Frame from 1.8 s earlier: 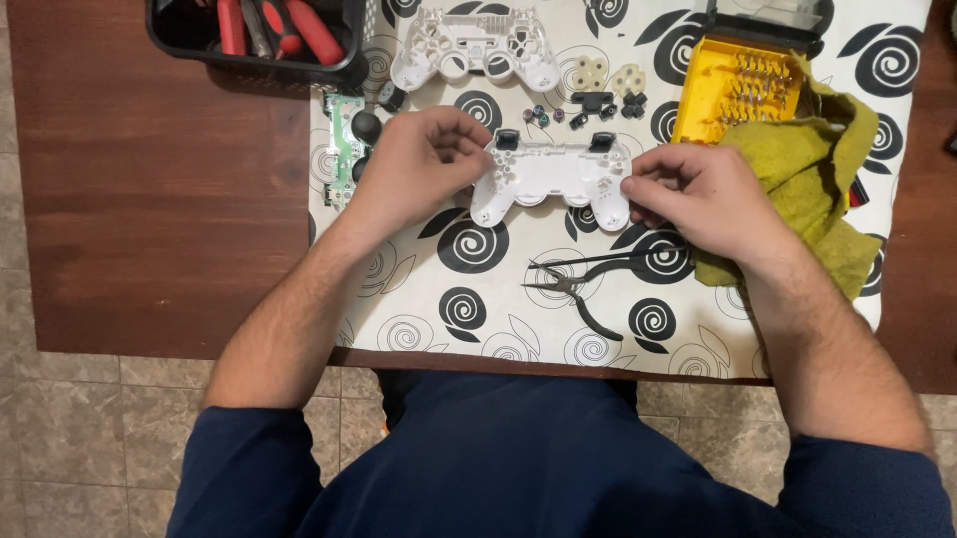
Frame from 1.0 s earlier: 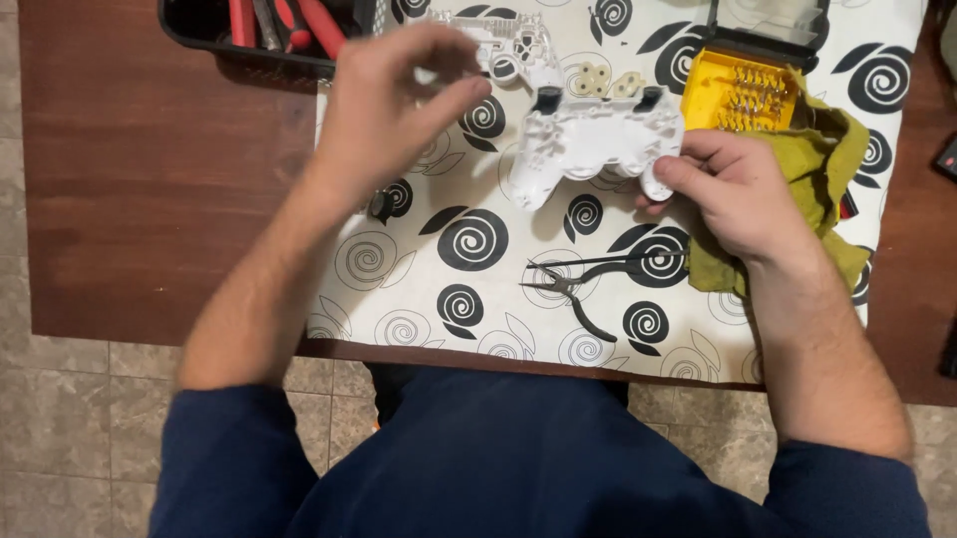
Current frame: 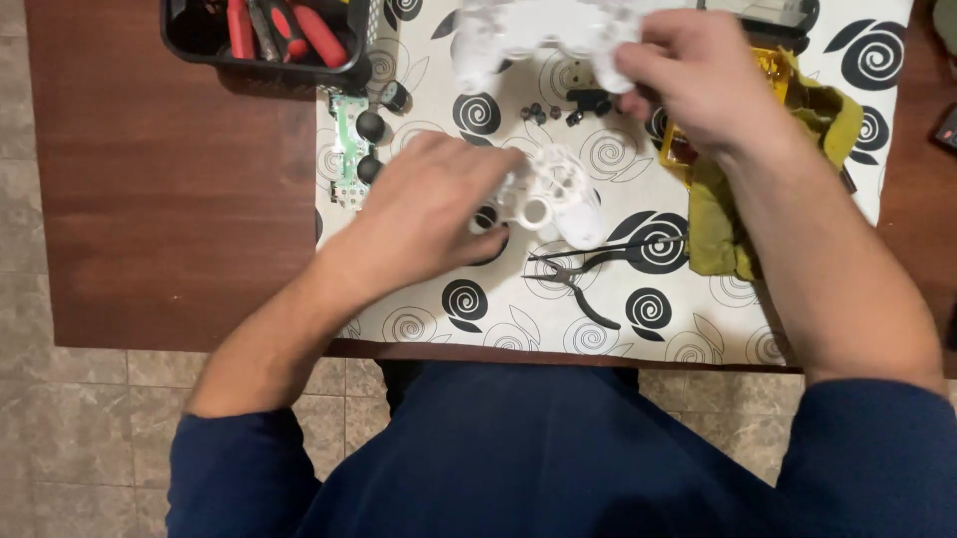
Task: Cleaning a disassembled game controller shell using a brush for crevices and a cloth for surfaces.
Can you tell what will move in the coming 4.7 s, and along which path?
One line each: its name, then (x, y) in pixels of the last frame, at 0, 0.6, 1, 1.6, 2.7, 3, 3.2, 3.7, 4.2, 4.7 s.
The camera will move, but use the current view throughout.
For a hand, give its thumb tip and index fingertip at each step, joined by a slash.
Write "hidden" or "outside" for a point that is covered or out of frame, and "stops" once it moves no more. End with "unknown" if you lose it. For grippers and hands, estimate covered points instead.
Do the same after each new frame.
white controller back shell with black triggers: (546, 25) (475, 29) stops
white controller front shell with button holes: (523, 191) (561, 195) (564, 181) (554, 183) (585, 174) (585, 173) (585, 173) (587, 173) (589, 147) (589, 158)
left hand: (504, 220)/(518, 182) (547, 226)/(563, 173) (557, 230)/(573, 145) (502, 252)/(518, 131) (521, 241)/(520, 105) (522, 240)/(519, 104) (517, 235)/(516, 104) (509, 227)/(521, 118) (502, 159)/(514, 152) (505, 169)/(519, 157)
right hand: (616, 64)/(604, 59) (557, 45)/(557, 14) (622, 165)/(616, 121) (612, 250)/(600, 139) (641, 262)/(678, 120) (647, 268)/(678, 122) (643, 276)/(663, 140) (631, 201)/(658, 141) (637, 179)/(626, 156) (634, 205)/(632, 165)

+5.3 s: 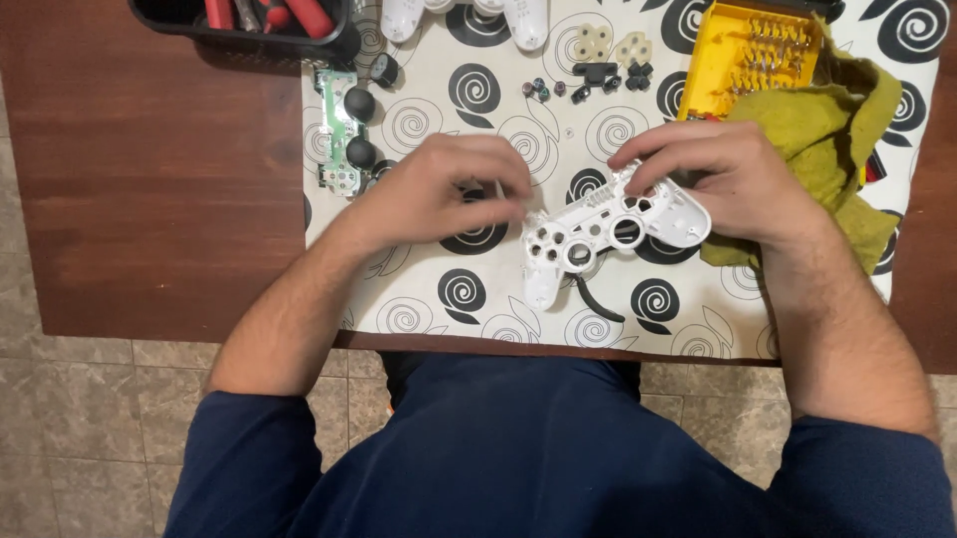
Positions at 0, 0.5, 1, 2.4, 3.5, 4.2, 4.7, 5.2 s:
white controller front shell with button holes: (603, 221) (614, 208) (607, 209) (608, 188) (535, 144) (456, 83) (404, 62) (626, 142)
yellow-green cloth: (815, 149) (815, 149) (815, 149) (815, 149) (815, 149) (786, 182) (823, 174) (822, 135)
left hand: (526, 216)/(537, 205) (560, 139)/(544, 152) (569, 102)/(576, 92) (550, 39)/(562, 33) (541, 196)/(546, 118) (406, 64)/(514, 51) (332, 37)/(452, 37) (622, 127)/(655, 101)
right hand: (637, 211)/(630, 192) (654, 177)/(648, 180) (663, 171)/(643, 182) (641, 193)/(654, 160) (649, 193)/(642, 154) (856, 98)/(858, 100) outside/(891, 63) outside

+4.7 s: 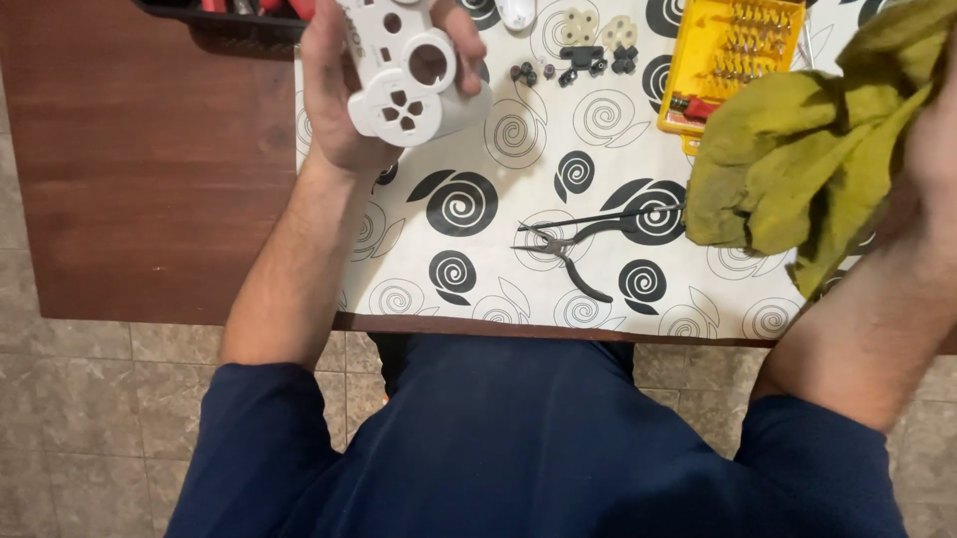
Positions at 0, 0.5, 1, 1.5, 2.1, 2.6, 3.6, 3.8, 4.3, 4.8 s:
white controller front shell with button holes: (393, 33) (615, 120) (620, 135) (626, 152) (632, 154) (621, 163) (583, 161) (593, 117) (581, 96) (568, 63)
yellow-green cloth: (808, 149) (811, 107) (784, 124) (762, 130) (759, 124) (751, 129) (748, 119) (737, 97) (753, 85) outside
left hand: (323, 7)/(441, 9) (610, 102)/(644, 80) (630, 118)/(646, 115) (662, 121)/(679, 122) (645, 70)/(685, 147) (638, 57)/(694, 97) (621, 73)/(647, 144) (594, 19)/(646, 103) outside/(652, 56) outside
right hand: outside/(877, 42) outside (692, 88)/(727, 5) (684, 95)/(701, 70) (675, 78)/(666, 64) (653, 99)/(677, 60) (599, 120)/(630, 44) (653, 9)/(636, 24) (661, 12)/outside outside

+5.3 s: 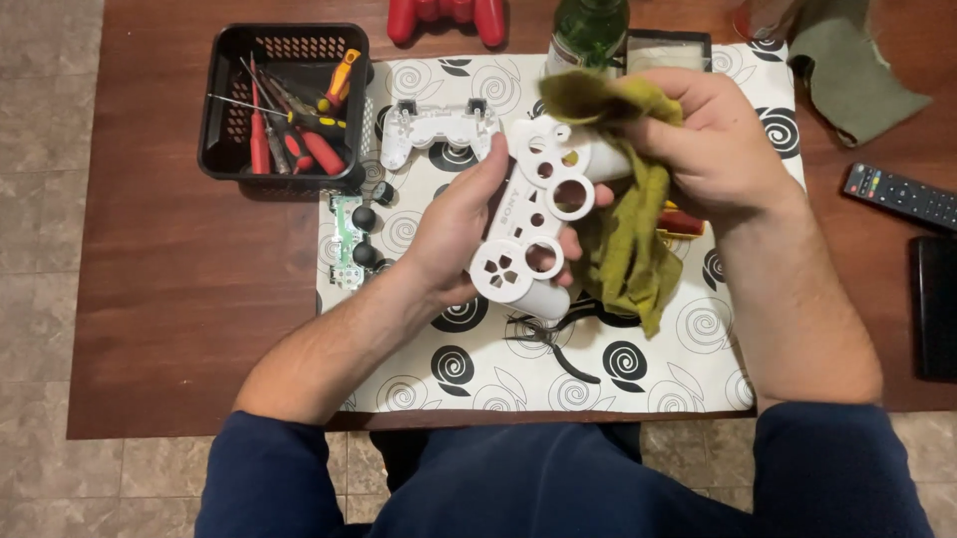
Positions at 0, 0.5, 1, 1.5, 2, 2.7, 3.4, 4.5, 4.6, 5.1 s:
white controller front shell with button holes: (534, 218) (533, 198) (515, 170) (490, 160) (492, 157) (481, 157) (478, 156) (488, 156) (471, 143) (504, 156)
yellow-green cloth: (628, 202) (644, 180) (554, 186) (545, 168) (542, 163) (524, 171) (521, 177) (451, 211) (456, 209) (496, 224)
left hand: (505, 138)/(587, 164) (497, 132)/(578, 153) (460, 124)/(509, 110) (440, 125)/(496, 113) (440, 136)/(483, 102) (424, 130)/(472, 100) (418, 134)/(458, 88) (416, 111)/(508, 97) (398, 107)/(480, 90) (447, 122)/(491, 95)
right hand: (614, 124)/(592, 101) (743, 33)/(707, 52) (529, 196)/(533, 174) (519, 202)/(507, 157) (514, 202)/(504, 152) (519, 198)/(501, 152) (523, 198)/(503, 155) (553, 193)/(544, 172) (489, 243)/(481, 210) (521, 199)/(523, 189)

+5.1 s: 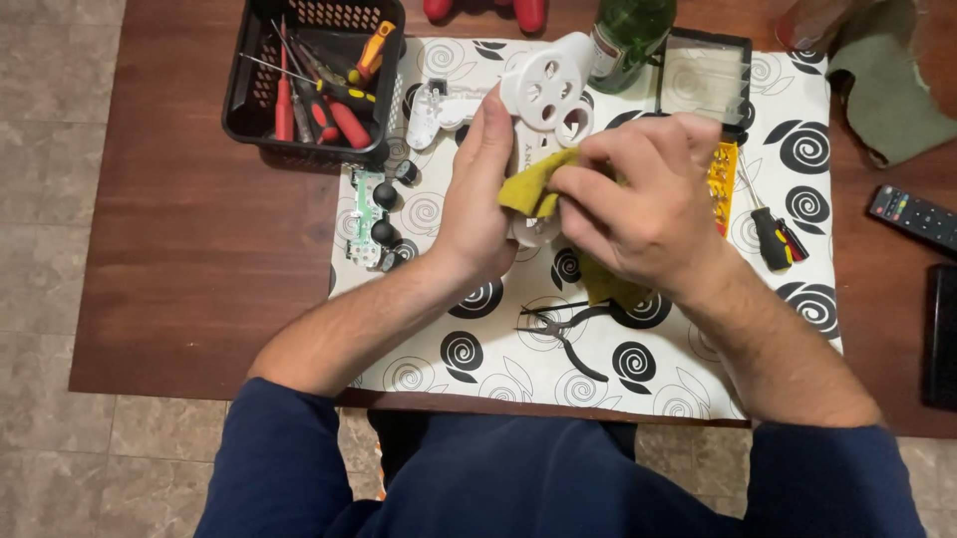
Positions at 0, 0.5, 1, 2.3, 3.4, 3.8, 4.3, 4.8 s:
white controller front shell with button holes: (541, 142) (546, 147) (540, 161) (677, 205) (643, 136) (621, 137) (591, 135) (570, 110)
yellow-green cloth: (576, 202) (575, 211) (766, 310) (778, 344) stops
gray-green cloth: (887, 93) (887, 93) (887, 93) (879, 69) (833, 155) (806, 92) (737, 101) (706, 144)
left hand: (489, 100)/(534, 78) (485, 98)/(536, 81) (482, 90)/(580, 88) (672, 138)/(718, 178) (617, 66)/(656, 34) (597, 71)/(641, 35) (558, 71)/(597, 30) (520, 46)/(567, 2)
right hand: (556, 187)/(558, 177) (552, 212)/(550, 196) (904, 242)/(889, 237) (766, 117)/(781, 92) (695, 165)/(723, 93) (633, 170)/(641, 123) (602, 178)/(614, 115) (573, 190)/(600, 117)

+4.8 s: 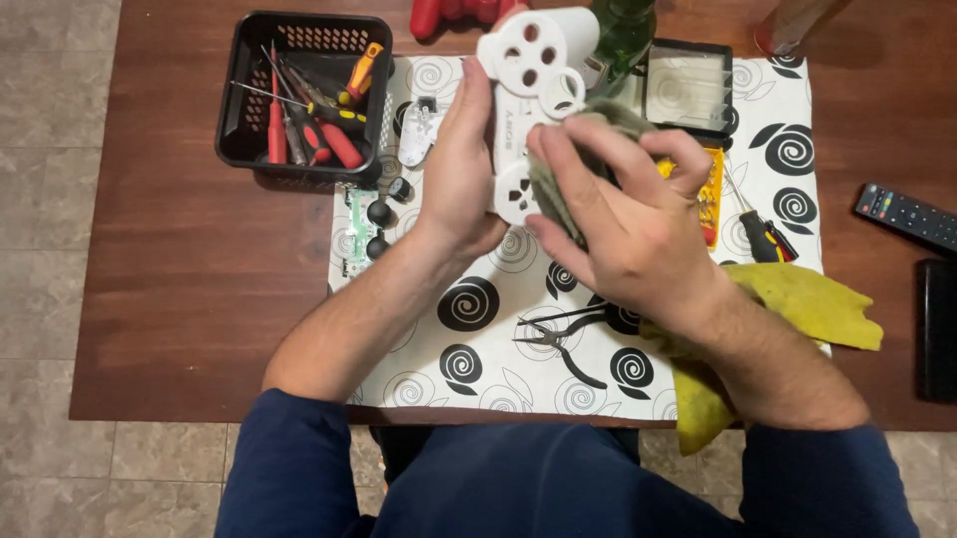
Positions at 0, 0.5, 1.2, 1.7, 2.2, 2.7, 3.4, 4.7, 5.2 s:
white controller front shell with button holes: (526, 123) (529, 128) (491, 95) (500, 104) (495, 111) (498, 116) (507, 117) (508, 114) (506, 108)
gray-green cloth: (595, 164) (649, 163) (546, 182) (632, 139) (557, 198) (560, 214) (564, 218) (579, 216) (656, 122)
left hand: (471, 63)/(518, 19) (465, 64)/(566, 86) (417, 44)/(510, 46) (421, 52)/(516, 45) (443, 58)/(484, 52) (446, 70)/(482, 44) (454, 77)/(489, 44) (457, 58)/(498, 45) (450, 58)/(482, 40)
right hand: (528, 201)/(545, 131) (698, 120)/(726, 87) (528, 215)/(527, 187) (695, 74)/(710, 57) (557, 185)/(581, 129) (569, 186)/(570, 139) (553, 196)/(570, 141) (603, 157)/(576, 139) (745, 111)/(714, 62)

